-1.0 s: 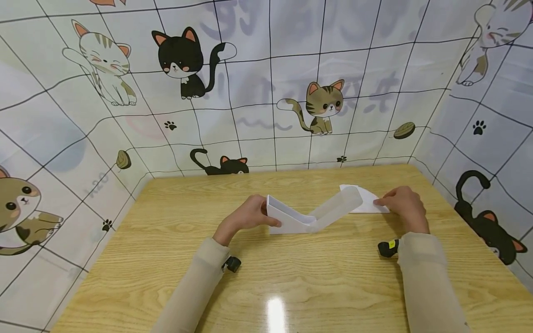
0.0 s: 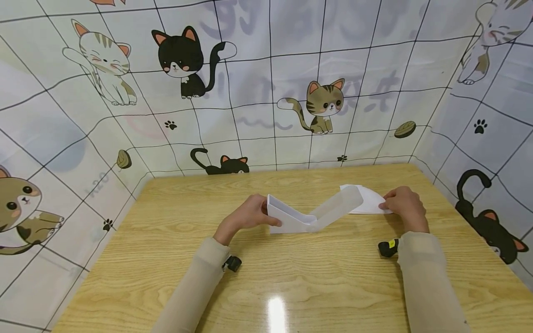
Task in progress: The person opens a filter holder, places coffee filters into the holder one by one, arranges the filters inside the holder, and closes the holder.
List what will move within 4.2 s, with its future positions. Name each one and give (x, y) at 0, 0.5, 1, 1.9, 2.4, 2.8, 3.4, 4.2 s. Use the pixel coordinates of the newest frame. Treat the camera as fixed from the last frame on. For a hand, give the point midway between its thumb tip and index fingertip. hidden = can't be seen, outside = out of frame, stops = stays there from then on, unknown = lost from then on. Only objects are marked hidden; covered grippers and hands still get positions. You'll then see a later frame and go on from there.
white paper coffee filter: (366, 201) (367, 199) (368, 196) (369, 190) (369, 180) (367, 177) (361, 173) (354, 171)
right hand: (388, 203) (391, 200) (392, 196) (394, 192) (397, 184) (395, 179) (389, 175) (380, 171)

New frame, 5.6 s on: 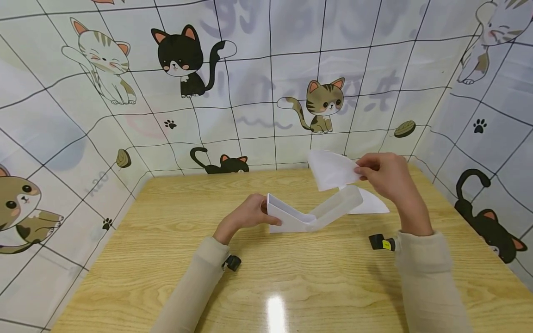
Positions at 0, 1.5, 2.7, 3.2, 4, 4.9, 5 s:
white paper coffee filter: (332, 171) (307, 183) (294, 194) (292, 199) (292, 201) stops
right hand: (360, 169) (334, 180) (320, 189) (317, 193) (316, 196) (316, 201) (316, 203)

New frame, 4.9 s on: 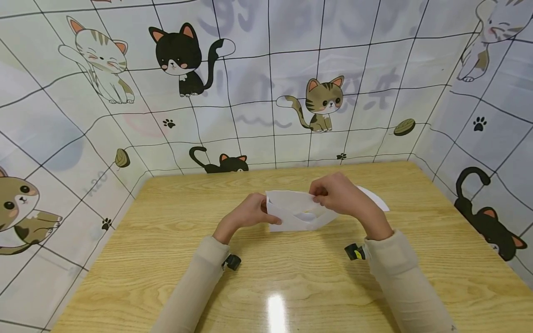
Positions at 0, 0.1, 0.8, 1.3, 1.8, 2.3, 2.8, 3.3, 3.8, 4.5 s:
white paper coffee filter: (291, 203) (292, 204) (290, 206) (289, 206) (288, 207) (287, 209) stops
right hand: (316, 200) (315, 202) (315, 206) (312, 209) (313, 210) (311, 212) (307, 217) stops

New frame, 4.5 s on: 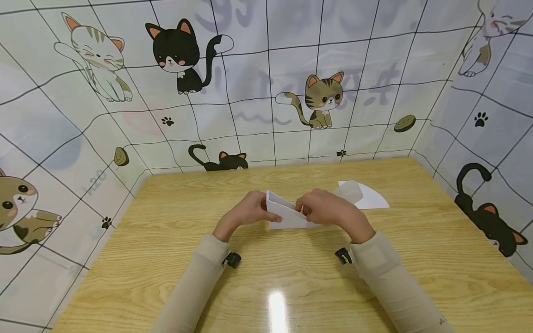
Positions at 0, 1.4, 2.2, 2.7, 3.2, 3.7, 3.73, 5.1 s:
right hand: (305, 217) (325, 184) (360, 166) (369, 171) (374, 182) (378, 188) (378, 188) (381, 198)

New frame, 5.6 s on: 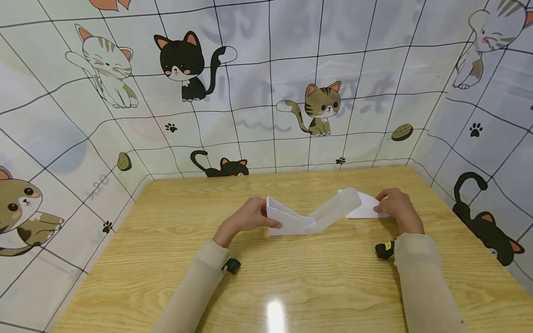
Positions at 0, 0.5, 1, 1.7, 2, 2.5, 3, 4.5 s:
white paper coffee filter: (364, 206) (365, 205) (366, 204) (364, 202) (364, 200) (363, 190) (360, 181) (351, 165)
right hand: (381, 205) (382, 203) (385, 201) (385, 200) (386, 199) (386, 189) (385, 181) (379, 164)

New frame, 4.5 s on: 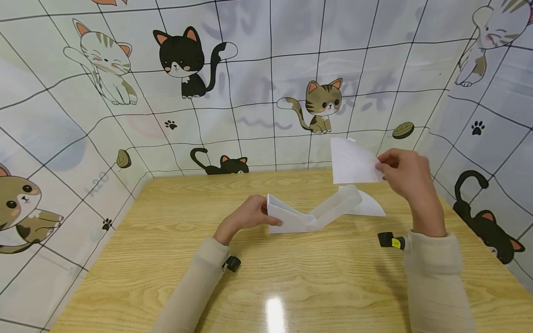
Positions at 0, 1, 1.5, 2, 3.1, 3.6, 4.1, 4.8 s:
white paper coffee filter: (352, 163) (341, 168) (333, 171) (322, 176) (302, 184) (293, 186) (287, 190) (284, 191)
right hand: (381, 163) (368, 166) (361, 170) (350, 174) (328, 181) (320, 184) (313, 186) (310, 188)

